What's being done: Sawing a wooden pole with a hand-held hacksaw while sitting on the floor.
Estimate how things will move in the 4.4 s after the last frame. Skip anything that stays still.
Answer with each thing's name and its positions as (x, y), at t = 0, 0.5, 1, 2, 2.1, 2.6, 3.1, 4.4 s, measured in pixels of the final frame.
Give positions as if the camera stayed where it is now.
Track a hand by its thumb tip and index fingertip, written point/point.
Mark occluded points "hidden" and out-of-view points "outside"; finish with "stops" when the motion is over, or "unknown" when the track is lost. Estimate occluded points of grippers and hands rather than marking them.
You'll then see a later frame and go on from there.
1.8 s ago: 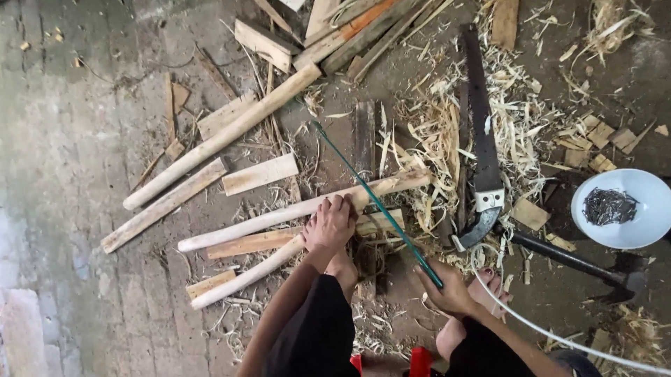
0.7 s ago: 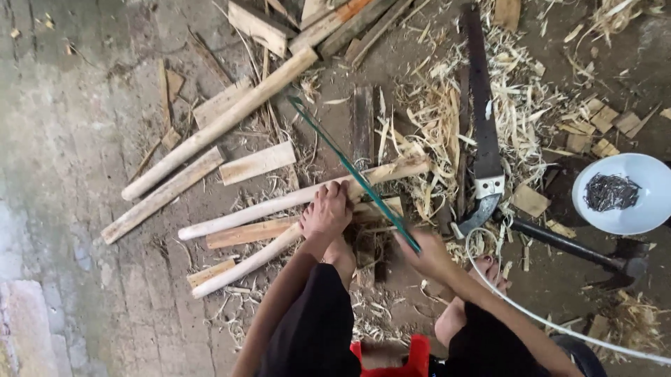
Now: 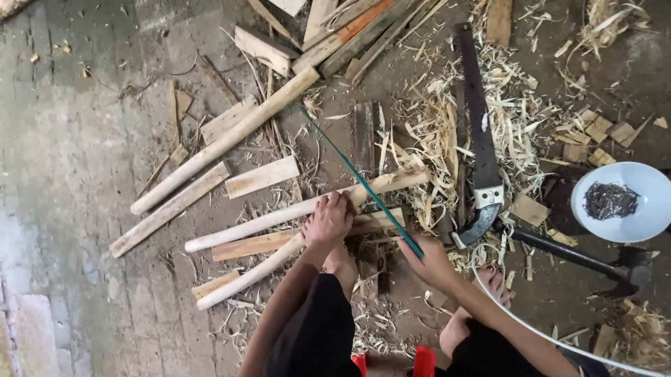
green hacksaw: (360, 180) (365, 187) (374, 213) (405, 218) (407, 218) (407, 215) (390, 216) (358, 173)
pale wooden pole with darker end: (307, 207) (307, 204) (303, 204) (310, 215) (310, 216) (306, 225) (304, 222) (299, 219)
left hand: (349, 216)/(345, 193) (348, 211)/(343, 192) (345, 202)/(338, 189) (361, 209)/(360, 190) (361, 208)/(360, 193) (369, 213)/(360, 206) (356, 207)/(350, 183) (349, 219)/(347, 203)
right hand: (400, 247)/(405, 249) (407, 254)/(412, 258) (429, 279)/(427, 272) (449, 292)/(457, 296) (451, 293)/(457, 302) (455, 290)/(456, 300) (440, 287)/(446, 295) (391, 249)/(400, 255)

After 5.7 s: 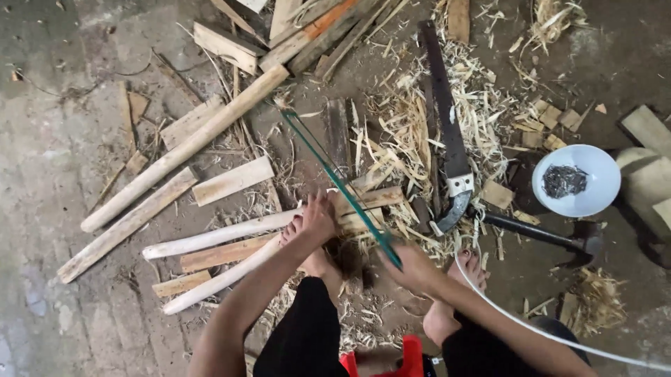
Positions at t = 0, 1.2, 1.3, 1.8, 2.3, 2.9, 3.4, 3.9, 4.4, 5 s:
green hacksaw: (342, 187) (353, 208) (336, 187) (318, 183) (324, 168) (345, 191) (344, 206) (340, 203) (331, 171) (329, 174)
left hand: (337, 220)/(336, 202) (346, 209)/(333, 199) (345, 208)/(334, 199) (338, 218)/(335, 200) (346, 212)/(335, 200) (346, 215)/(338, 202) (336, 216)/(331, 201) (333, 207)/(330, 202) (323, 217)/(320, 208) (318, 224)/(318, 211)
right hand: (382, 263)/(393, 266) (399, 276)/(409, 281) (381, 262)/(390, 264) (371, 252)/(378, 255) (368, 240)/(375, 245) (379, 262)/(386, 264) (385, 275)/(393, 276) (384, 275)/(391, 274) (368, 249)/(377, 252) (371, 254)/(378, 258)

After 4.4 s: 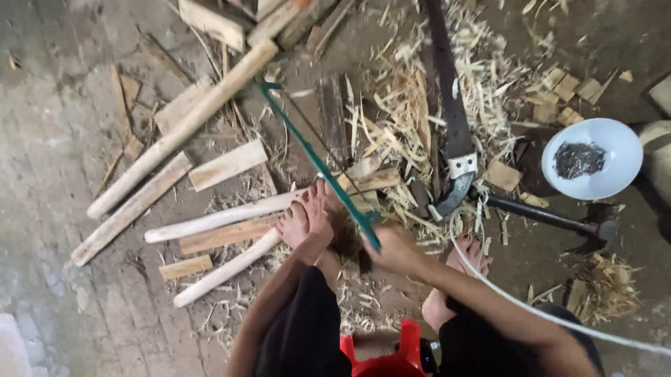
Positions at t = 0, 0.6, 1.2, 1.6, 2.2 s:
green hacksaw: (321, 167) (318, 170) (328, 197) (329, 194) (309, 170)
left hand: (320, 212)/(316, 202) (316, 219)/(314, 207) (326, 206)/(324, 193) (322, 203)/(323, 192) (301, 226)/(296, 211)
right hand: (365, 247)/(375, 249) (367, 252)/(376, 256) (375, 271)/(385, 271) (377, 277)/(385, 273) (361, 254)/(371, 257)

